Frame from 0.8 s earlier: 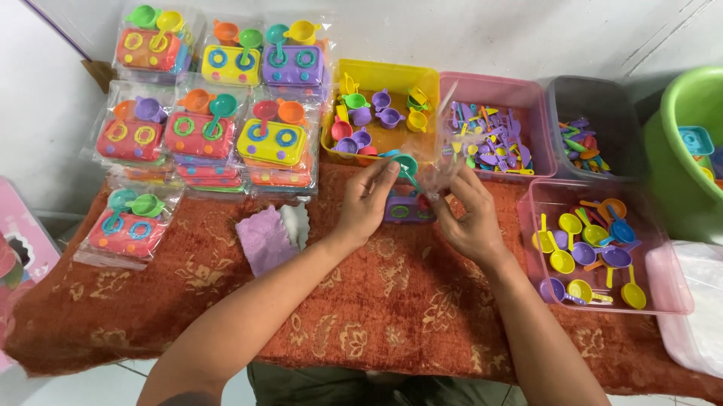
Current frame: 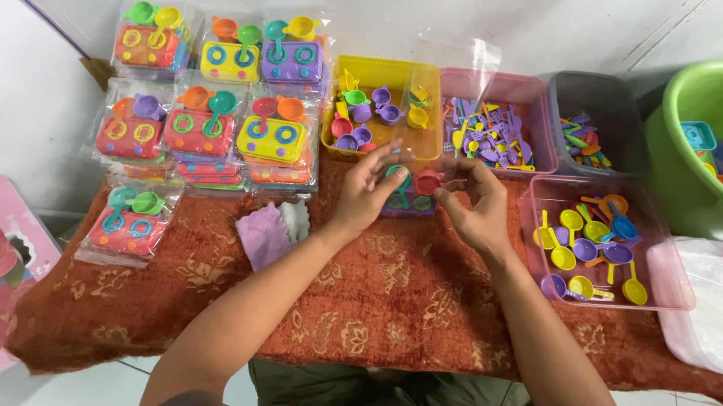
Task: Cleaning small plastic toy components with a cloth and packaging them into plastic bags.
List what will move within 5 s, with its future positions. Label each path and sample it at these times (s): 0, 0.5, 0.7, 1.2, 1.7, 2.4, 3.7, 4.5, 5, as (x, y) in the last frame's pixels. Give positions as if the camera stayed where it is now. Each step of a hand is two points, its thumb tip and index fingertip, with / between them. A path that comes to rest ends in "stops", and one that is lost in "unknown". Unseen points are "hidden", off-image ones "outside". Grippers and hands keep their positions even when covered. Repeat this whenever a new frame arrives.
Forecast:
left hand: (405, 171)/(401, 137) (409, 202)/(412, 148) (410, 197)/(415, 162) (410, 194)/(416, 159) (411, 182)/(419, 168) (404, 174)/(410, 159) (392, 161)/(391, 141) (400, 164)/(405, 158) (400, 168)/(405, 160)
right hand: (433, 188)/(445, 166) (435, 186)/(449, 168) (445, 176)/(454, 173) (455, 172)/(466, 166) (459, 173)/(464, 170) (465, 167)/(467, 165) (462, 169)/(475, 167) (458, 168)/(464, 161) (459, 170)/(460, 167)

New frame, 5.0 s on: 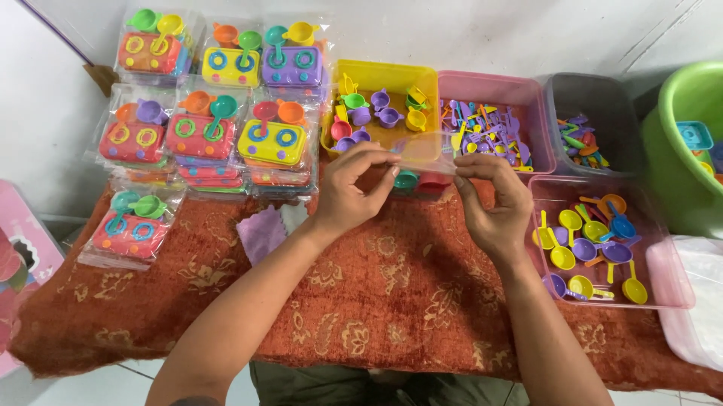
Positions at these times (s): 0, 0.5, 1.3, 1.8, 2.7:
clear plastic bag with purple toy stove set: (420, 179) (435, 204) (427, 164) (417, 144) (117, 217)
left hand: (399, 170)/(403, 162) (433, 217)/(434, 175) (417, 181)/(409, 156) (403, 157)/(391, 130) (87, 218)/(85, 196)
right hand: (457, 172)/(458, 169) (476, 179)/(483, 173) (435, 186)/(449, 157) (453, 176)/(456, 154) (420, 193)/(425, 178)

